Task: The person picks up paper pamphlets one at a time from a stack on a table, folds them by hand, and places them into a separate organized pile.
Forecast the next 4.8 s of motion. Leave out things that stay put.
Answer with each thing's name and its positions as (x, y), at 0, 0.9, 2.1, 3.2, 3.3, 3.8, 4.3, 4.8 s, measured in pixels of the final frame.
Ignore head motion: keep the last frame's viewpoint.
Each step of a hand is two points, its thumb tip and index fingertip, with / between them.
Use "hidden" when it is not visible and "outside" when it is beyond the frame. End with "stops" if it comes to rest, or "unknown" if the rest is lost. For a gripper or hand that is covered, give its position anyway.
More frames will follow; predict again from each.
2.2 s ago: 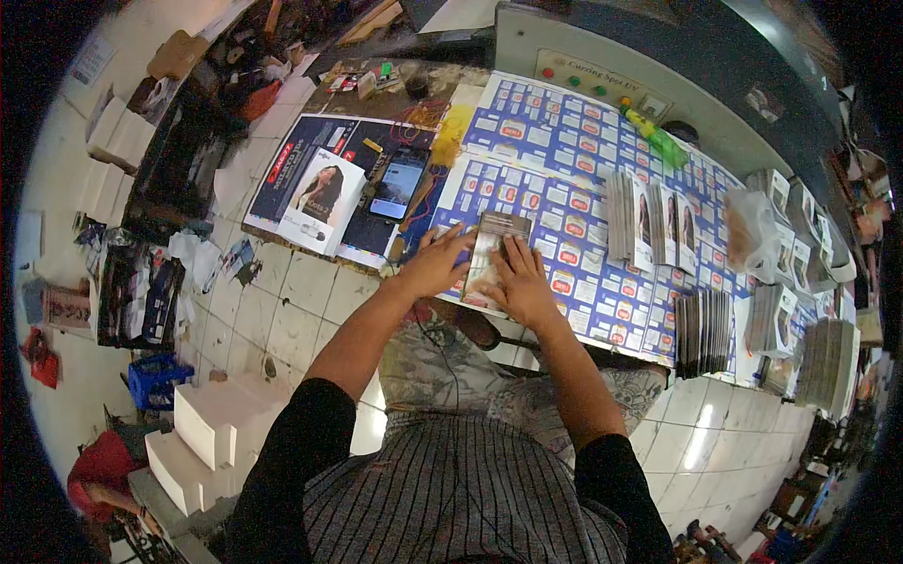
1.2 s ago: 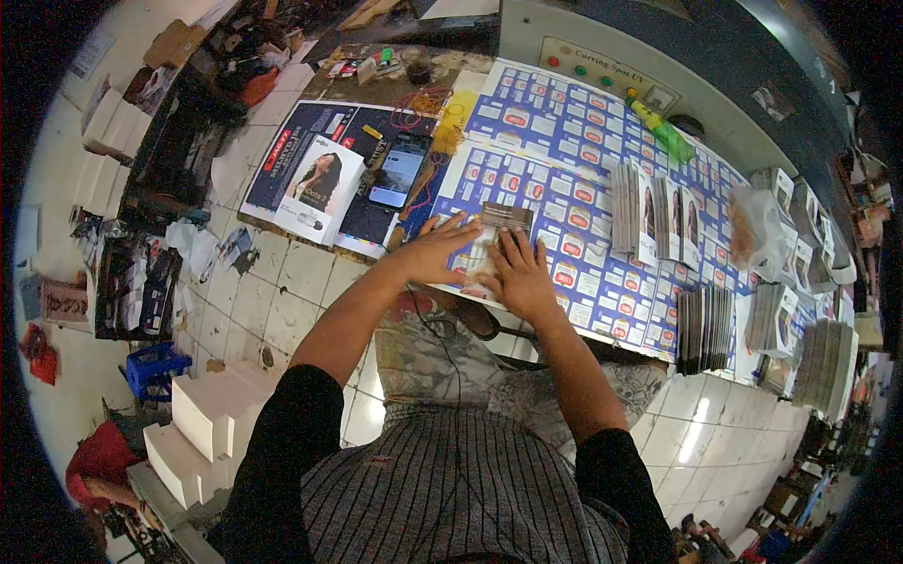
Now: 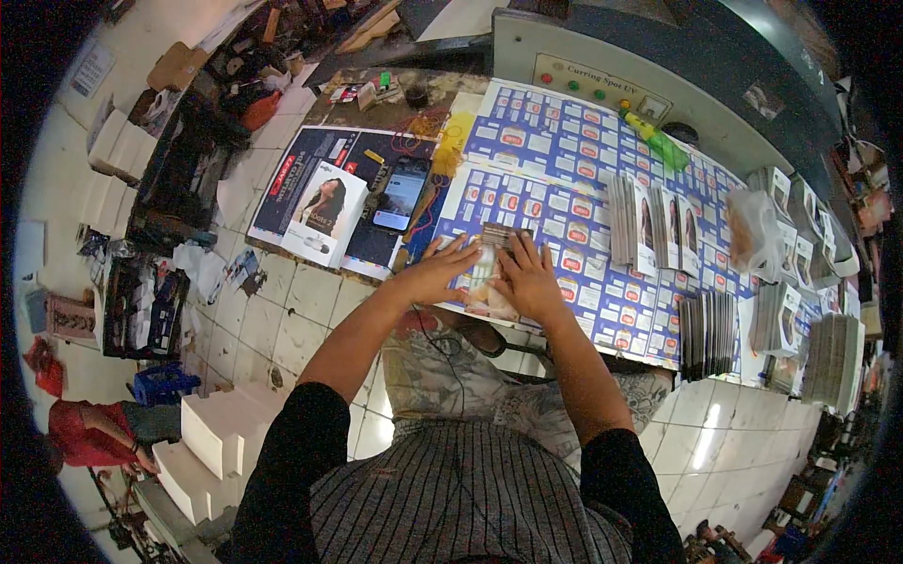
folded paper pamphlet with woman's photo: (499, 271) (496, 270) (497, 272) (501, 273) (499, 271) (649, 200) (647, 229) (647, 229)
left hand: (462, 296)/(478, 248) (464, 297)/(492, 255) (463, 302)/(500, 259) (465, 296)/(502, 256) (466, 294)/(498, 252) (512, 426)/(531, 378) outside (583, 340)/(592, 320)
right hand: (494, 279)/(502, 244) (536, 307)/(538, 280) (543, 280)/(537, 258) (541, 251)/(563, 229) (516, 266)/(539, 252) (645, 235)/(653, 207) (725, 301)/(747, 312) (649, 330)/(656, 314)

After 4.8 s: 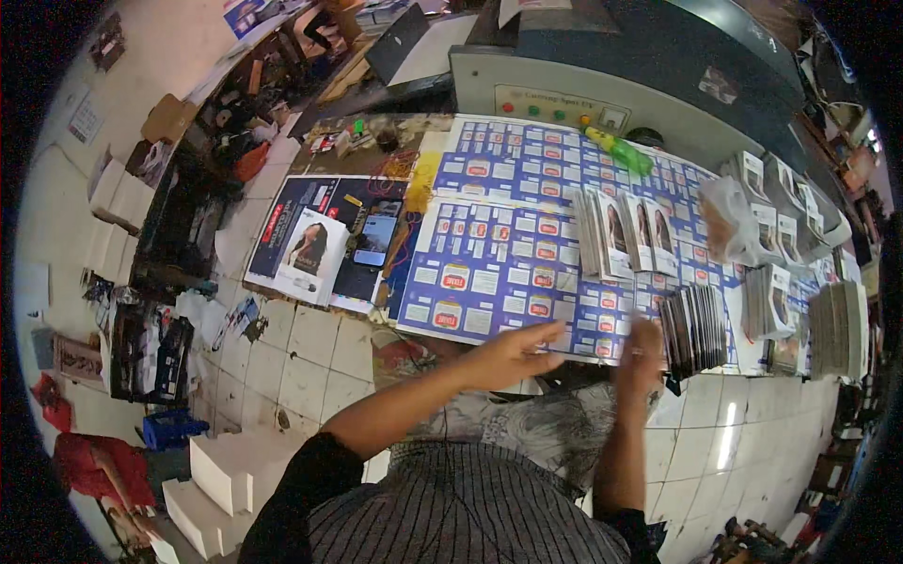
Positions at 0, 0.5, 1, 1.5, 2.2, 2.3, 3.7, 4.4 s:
folded paper pamphlet with woman's photo: (649, 364) (499, 302) (488, 302) (502, 296) (491, 295) (491, 295) (481, 296) (480, 294)
left hand: (553, 348)/(563, 330) (473, 308)/(483, 311) (440, 300)/(464, 294) (480, 301)/(485, 267) (470, 297)/(476, 273) (464, 294)/(469, 271) (452, 325)/(456, 276) (450, 322)/(458, 274)
right hand: (629, 334)/(633, 317) (513, 323)/(536, 294) (497, 318)/(499, 307) (534, 301)/(545, 292) (493, 306)/(499, 276) (494, 306)/(500, 275) (472, 310)/(481, 276) (519, 262)/(532, 235)

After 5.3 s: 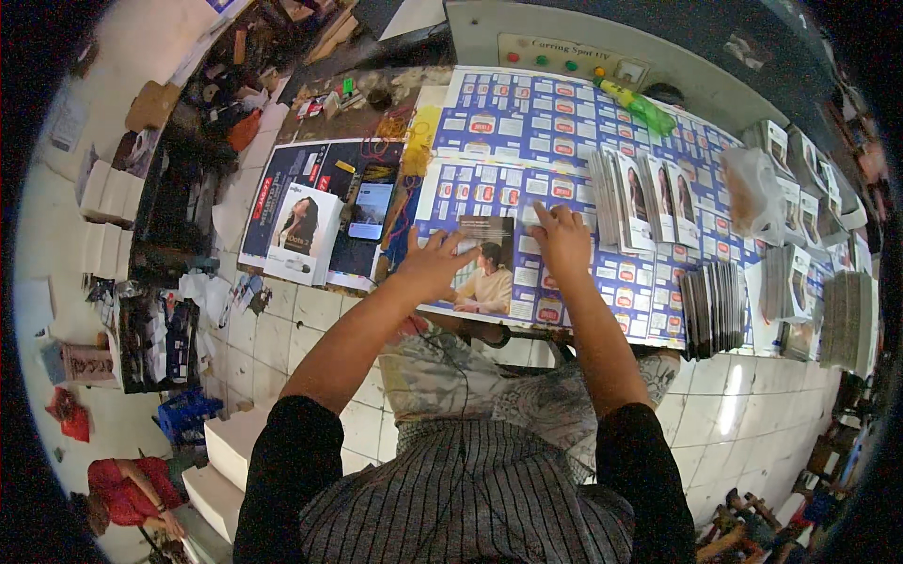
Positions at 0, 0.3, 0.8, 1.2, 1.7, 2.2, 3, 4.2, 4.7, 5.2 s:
folded paper pamphlet with woman's photo: (484, 264) (483, 264) (481, 263) (486, 257) (626, 198) (636, 201) stops
folded paper pamphlet with woman's photo: hidden hidden hidden hidden hidden (725, 297) (480, 274) (459, 258) (511, 264) (512, 265)
left hand: (454, 296)/(477, 246) (452, 298)/(486, 248) (449, 299)/(481, 246) (452, 291)/(468, 248) (461, 292)/(455, 241) (463, 294)/(459, 245) (465, 276)/(474, 267) (450, 264)/(468, 259) (469, 260)/(455, 240) (509, 290)/(510, 254)
right hand: (533, 230)/(538, 201) (532, 237)/(531, 207) (541, 310)/(534, 284) (495, 259)/(513, 244) (609, 215)/(629, 192) (715, 313)/(727, 300) (541, 254)/(563, 225) (473, 296)/(488, 264) (545, 264)/(552, 254) (554, 260)/(555, 248)

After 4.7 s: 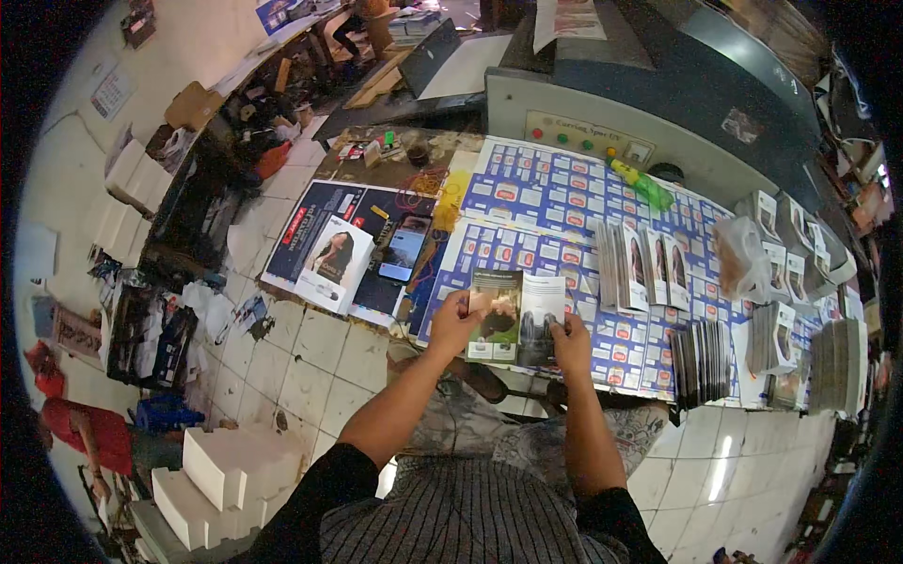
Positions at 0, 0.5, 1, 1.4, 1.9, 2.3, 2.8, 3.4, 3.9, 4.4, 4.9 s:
left hand: (481, 311)/(469, 292) (515, 341)/(518, 309) (498, 344)/(507, 306) (472, 321)/(479, 294) (483, 324)/(489, 294) (485, 332)/(490, 298) (486, 333)/(489, 298) (484, 345)/(489, 299) (484, 345)/(488, 297) (483, 347)/(500, 307) (479, 345)/(499, 305)
right hand: (549, 320)/(555, 312) (558, 316)/(558, 306) (515, 327)/(518, 300) (513, 323)/(519, 295) (514, 328)/(521, 299) (514, 326)/(522, 297) (515, 325)/(523, 295) (514, 325)/(522, 296) (514, 324)/(523, 295) (564, 301)/(582, 278) (547, 313)/(553, 287)

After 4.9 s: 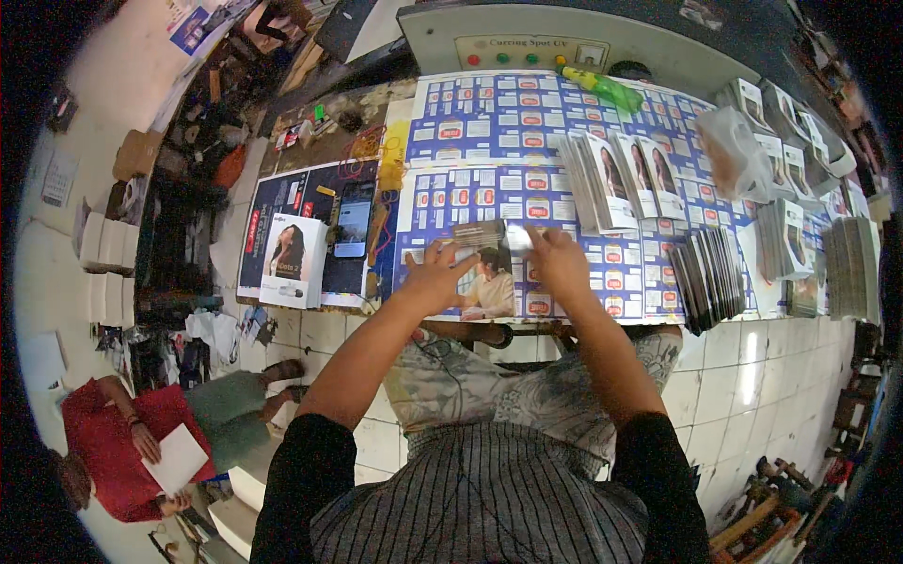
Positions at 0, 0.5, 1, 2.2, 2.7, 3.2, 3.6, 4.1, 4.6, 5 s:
folded paper pamphlet with woman's photo: (484, 269) (483, 272) (491, 271) (609, 187) stops
folded paper pamphlet with woman's photo: hidden hidden hidden (718, 264) (507, 274) (480, 278) (493, 268) stops
left hand: (463, 302)/(475, 254) (462, 303)/(479, 253) (462, 302)/(466, 255) (468, 295)/(462, 254) (503, 290)/(512, 276) (457, 283)/(483, 272) (417, 281)/(385, 251) (461, 278)/(459, 261) (501, 289)/(503, 254) (499, 284)/(508, 256)
right hand: (527, 252)/(527, 223) (523, 255)/(514, 229) (539, 263)/(544, 237) (711, 281)/(727, 270) (518, 310)/(523, 268) (502, 297)/(506, 272) (510, 276)/(509, 260) (527, 271)/(525, 255) (537, 266)/(541, 245) (513, 273)/(517, 249)

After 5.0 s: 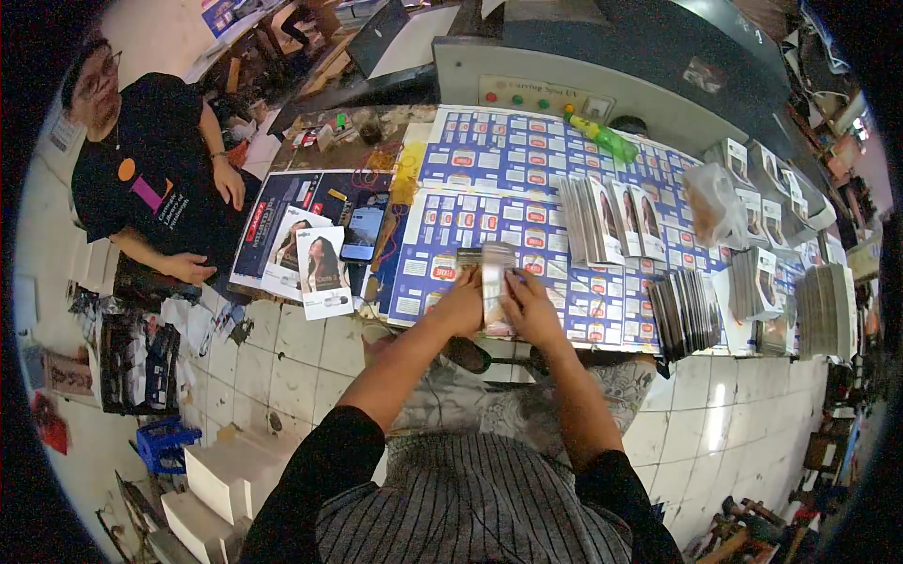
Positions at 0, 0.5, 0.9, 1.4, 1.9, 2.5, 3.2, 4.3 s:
left hand: (490, 305)/(501, 280) (452, 292)/(454, 268) (456, 309)/(455, 267) (459, 326)/(458, 269) (461, 325)/(463, 274) (464, 322)/(464, 269) (464, 322)/(463, 267) (474, 332)/(469, 274)
right hand: (506, 294)/(511, 273) (473, 306)/(481, 274) (473, 306)/(477, 275) unknown

